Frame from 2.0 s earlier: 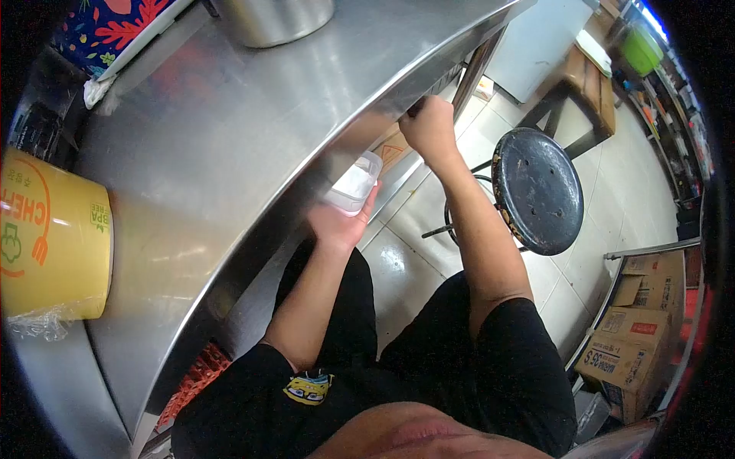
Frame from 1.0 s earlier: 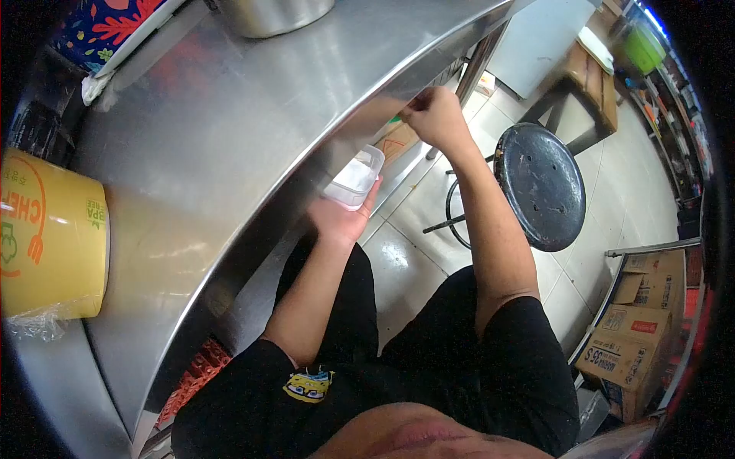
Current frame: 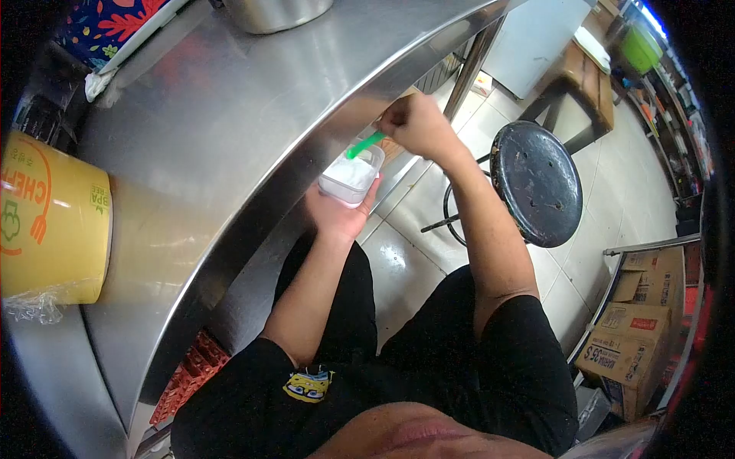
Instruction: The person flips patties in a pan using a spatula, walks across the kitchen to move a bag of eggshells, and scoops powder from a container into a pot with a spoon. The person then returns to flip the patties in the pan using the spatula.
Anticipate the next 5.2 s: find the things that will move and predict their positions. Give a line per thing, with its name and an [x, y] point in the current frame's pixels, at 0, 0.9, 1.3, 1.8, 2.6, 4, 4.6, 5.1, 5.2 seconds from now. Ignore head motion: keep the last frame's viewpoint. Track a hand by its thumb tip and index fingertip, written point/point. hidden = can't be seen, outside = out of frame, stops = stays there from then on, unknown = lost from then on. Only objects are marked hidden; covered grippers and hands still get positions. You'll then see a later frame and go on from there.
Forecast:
clear plastic powder container: [351, 173] [349, 174] [350, 176] [350, 173] [349, 173] [352, 169] [368, 170] [372, 194] [370, 189]
green plastic spoon: [364, 145] [357, 149] [362, 144] [363, 146] hidden [355, 166] [369, 178] [371, 199] [367, 195]
pink container lid: hidden hidden hidden hidden hidden hidden [363, 211] [335, 179] [337, 174]
left hand: [319, 170]/[347, 150] [316, 170]/[345, 149] [316, 171]/[344, 150] [318, 169]/[347, 150] [312, 170]/[337, 149] [321, 169]/[358, 151] [322, 162]/[368, 145] [362, 182]/[302, 157] [362, 184]/[302, 154]
right hand: [381, 121]/[390, 120] [372, 132]/[380, 130] [378, 125]/[384, 125] [379, 121]/[387, 119] [393, 97]/[402, 100] [371, 145]/[383, 131] [386, 200]/[370, 123] [383, 216]/[359, 155] [376, 216]/[357, 152]

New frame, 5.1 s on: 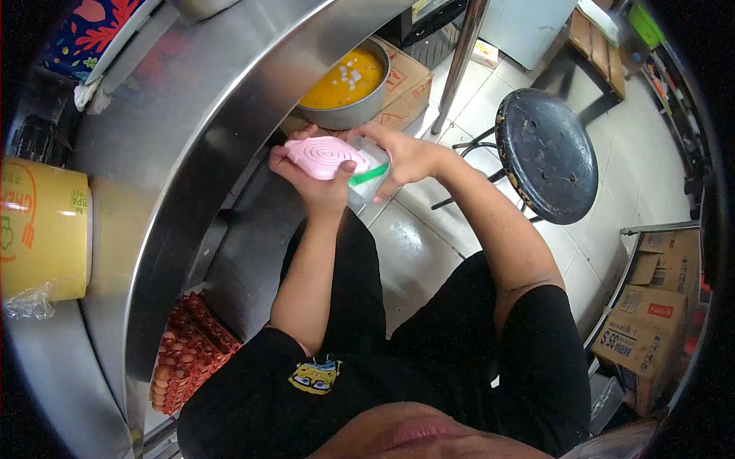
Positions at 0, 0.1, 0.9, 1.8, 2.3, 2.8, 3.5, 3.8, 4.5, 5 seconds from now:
clear plastic powder container: [367, 170] [364, 165] [358, 150] [294, 145] hidden hidden hidden hidden hidden hidden
pink container lid: [324, 156] [326, 151] [356, 139] [288, 137] hidden hidden hidden hidden hidden hidden
left hand: [352, 157]/[289, 136] [352, 160]/[290, 134] [348, 148]/[327, 119] [257, 132]/[276, 130] [218, 114]/[223, 117] [246, 96]/[246, 96] [394, 354]/[386, 348] [397, 437]/[387, 425] outside unknown
right hand: [380, 193]/[352, 130] [373, 193]/[349, 128] [366, 124]/[356, 101] [328, 166]/[334, 140] [370, 197]/[371, 176] [392, 205]/[391, 178] [500, 343]/[506, 332] outside outside unknown

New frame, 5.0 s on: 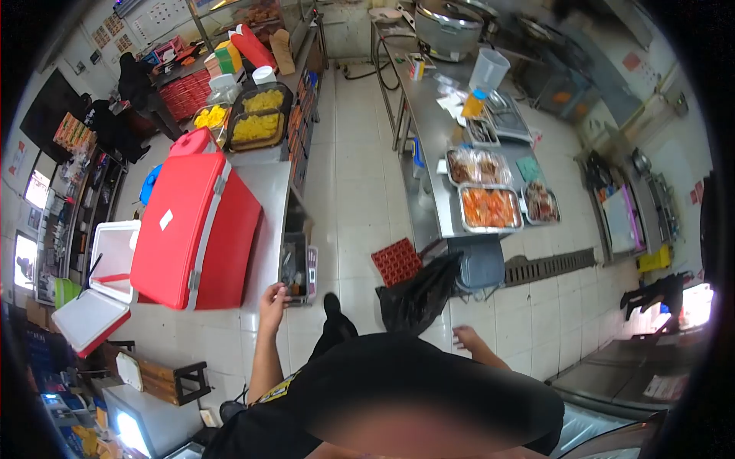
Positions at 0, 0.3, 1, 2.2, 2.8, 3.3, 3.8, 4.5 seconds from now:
gray slotted spatula: hidden hidden hidden [389, 21] [389, 21] [390, 20] [398, 10] [428, 12]
left hand: [281, 285]/[283, 283] [236, 146]/[239, 144] outside outside [342, 25]/[338, 29] [350, 14]/[347, 15] [377, 9]/[377, 11] [410, 14]/[408, 18]
right hand: [452, 326]/[452, 328] [435, 316]/[436, 309] [408, 205]/[409, 212] [405, 80]/[404, 87] [383, 59]/[380, 64] [384, 10]/[391, 12] outside outside/[430, 1]

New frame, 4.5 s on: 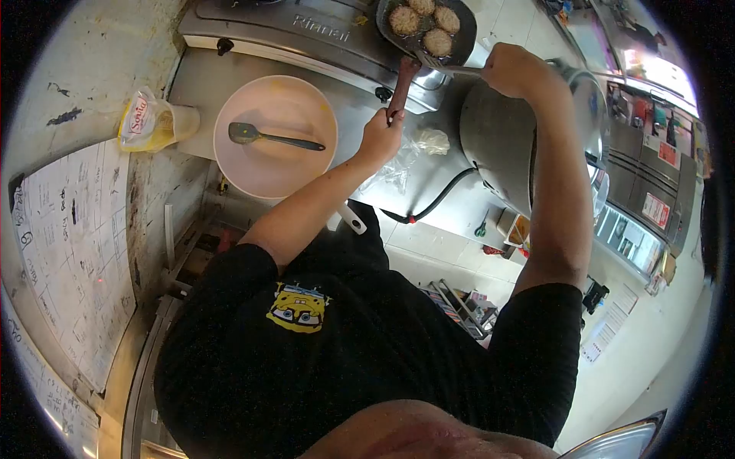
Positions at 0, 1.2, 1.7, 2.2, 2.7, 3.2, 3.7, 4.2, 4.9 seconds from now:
gray slotted spatula: [454, 69] [461, 53] [459, 55] [475, 59] [495, 33] [485, 31] [477, 30] [458, 44] [446, 47]
round meat patty: [438, 42] [430, 15] [429, 15] [434, 12] [450, 19] [454, 24] [446, 29] [446, 44] [457, 54]
right hand: [489, 67]/[495, 66] [497, 73]/[503, 66] [496, 79]/[502, 74] [504, 82]/[509, 76] [525, 79]/[522, 60] [520, 79]/[516, 62] [520, 85]/[517, 69] [505, 108]/[506, 88] [483, 97]/[483, 85]

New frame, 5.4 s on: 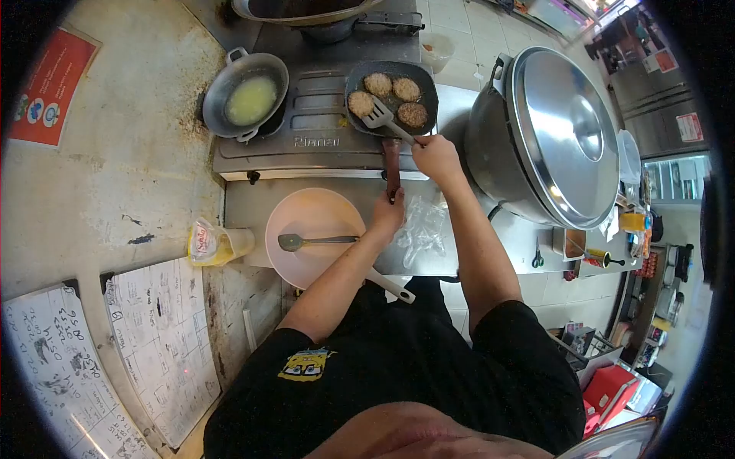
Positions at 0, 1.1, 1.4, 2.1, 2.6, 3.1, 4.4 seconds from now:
gray slotted spatula: [387, 120] [403, 120] [391, 123] [385, 126] [410, 108] [407, 83] [397, 98]
round meat patty: [361, 104] [378, 111] [364, 112] stops
right hand: [418, 142]/[417, 141] [420, 161]/[423, 155] [408, 162]/[413, 152] [408, 153]/[413, 154] [438, 129]/[441, 130] [432, 108]/[435, 105] [428, 110]/[429, 107]

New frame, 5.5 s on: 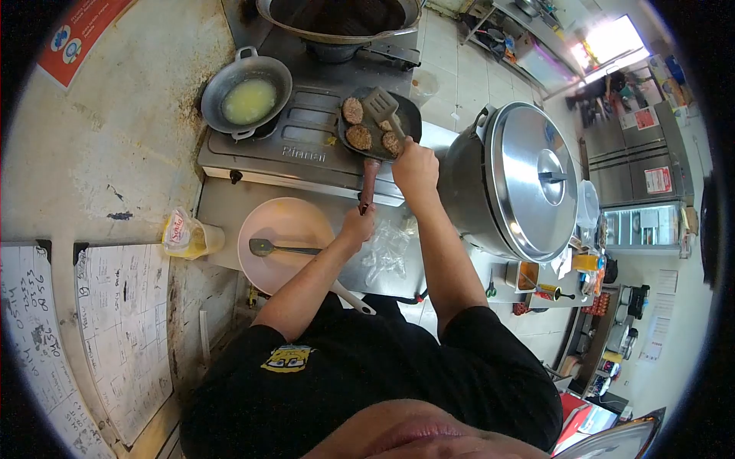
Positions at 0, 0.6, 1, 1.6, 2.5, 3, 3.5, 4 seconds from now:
gray slotted spatula: [387, 112] [411, 122] [423, 132] [416, 128] [395, 123] [404, 111] [408, 113] [381, 121]
round meat patty: [353, 110] [372, 109] [372, 109] [372, 109] [372, 109] [383, 110] [379, 108] [370, 107]
round meat patty: [387, 124] [389, 120] [391, 120] [383, 121] [386, 113] [395, 111] [404, 121] [405, 119]
right hand: [404, 151]/[406, 147] [427, 151]/[427, 153] [441, 154]/[441, 154] [441, 159]/[438, 157] [403, 168]/[405, 149] [418, 147]/[420, 135] [415, 142]/[418, 139] [403, 144]/[403, 143]

